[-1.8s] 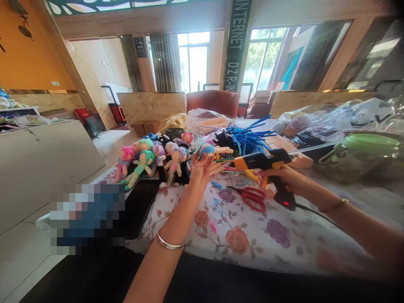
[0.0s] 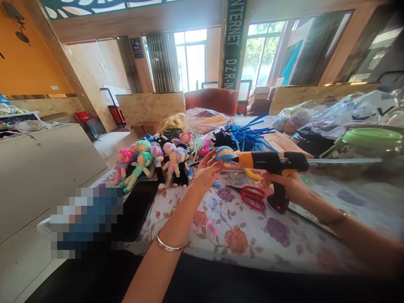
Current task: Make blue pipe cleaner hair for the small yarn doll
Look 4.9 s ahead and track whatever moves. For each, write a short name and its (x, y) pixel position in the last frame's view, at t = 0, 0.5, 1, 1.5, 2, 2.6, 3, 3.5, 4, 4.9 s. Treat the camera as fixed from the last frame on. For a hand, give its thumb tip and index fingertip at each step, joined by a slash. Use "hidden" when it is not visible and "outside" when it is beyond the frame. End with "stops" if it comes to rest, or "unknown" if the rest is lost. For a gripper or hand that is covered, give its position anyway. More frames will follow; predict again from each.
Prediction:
black and orange hot glue gun: (271, 162) (272, 162) (267, 163) (261, 163) (252, 168) (253, 166) (255, 166) (251, 166) (251, 167) (264, 162)
small yarn doll with blue hair: (226, 155) (229, 157) (228, 156) (208, 148) (216, 149) (234, 138) (242, 143) (235, 138) (214, 149) (223, 155)
left hand: (224, 161)/(219, 148) (226, 164)/(222, 150) (226, 162)/(220, 151) (206, 153)/(196, 144) (213, 152)/(205, 144) (236, 140)/(225, 131) (243, 144)/(233, 134) (232, 141)/(224, 133) (212, 151)/(204, 144) (226, 163)/(216, 150)

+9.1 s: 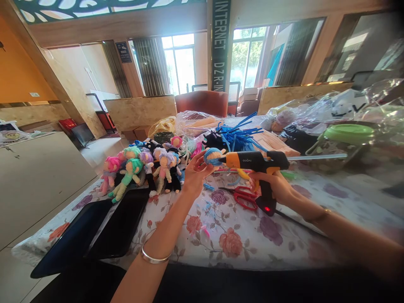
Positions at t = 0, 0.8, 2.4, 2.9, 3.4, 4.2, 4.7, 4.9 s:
black and orange hot glue gun: (256, 162) (256, 161) hidden (297, 171) stops
left hand: (215, 166)/(206, 152) (215, 165)/(206, 152) (208, 161)/(200, 152) (209, 161)/(198, 149) (213, 165)/(203, 153) (217, 167)/(205, 152) stops

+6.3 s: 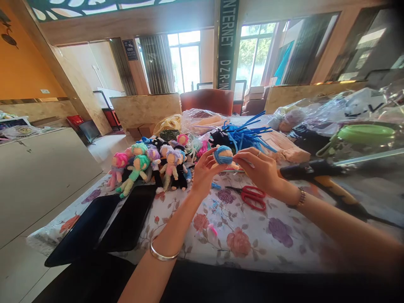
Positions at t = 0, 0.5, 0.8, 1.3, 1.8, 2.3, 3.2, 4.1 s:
left hand: (229, 166)/(219, 149) (224, 159)/(220, 149) (221, 159)/(219, 151) (218, 157)/(216, 151) (214, 154)/(215, 153) (212, 153)/(214, 153) (212, 155)/(216, 151) (222, 158)/(220, 150)
right hand: (238, 160)/(234, 161) (234, 159)/(231, 161) (233, 160)/(230, 163) (239, 155)/(237, 157) (234, 156)/(234, 160) (237, 147)/(235, 149) (232, 157)/(235, 158) (234, 160)/(239, 159)

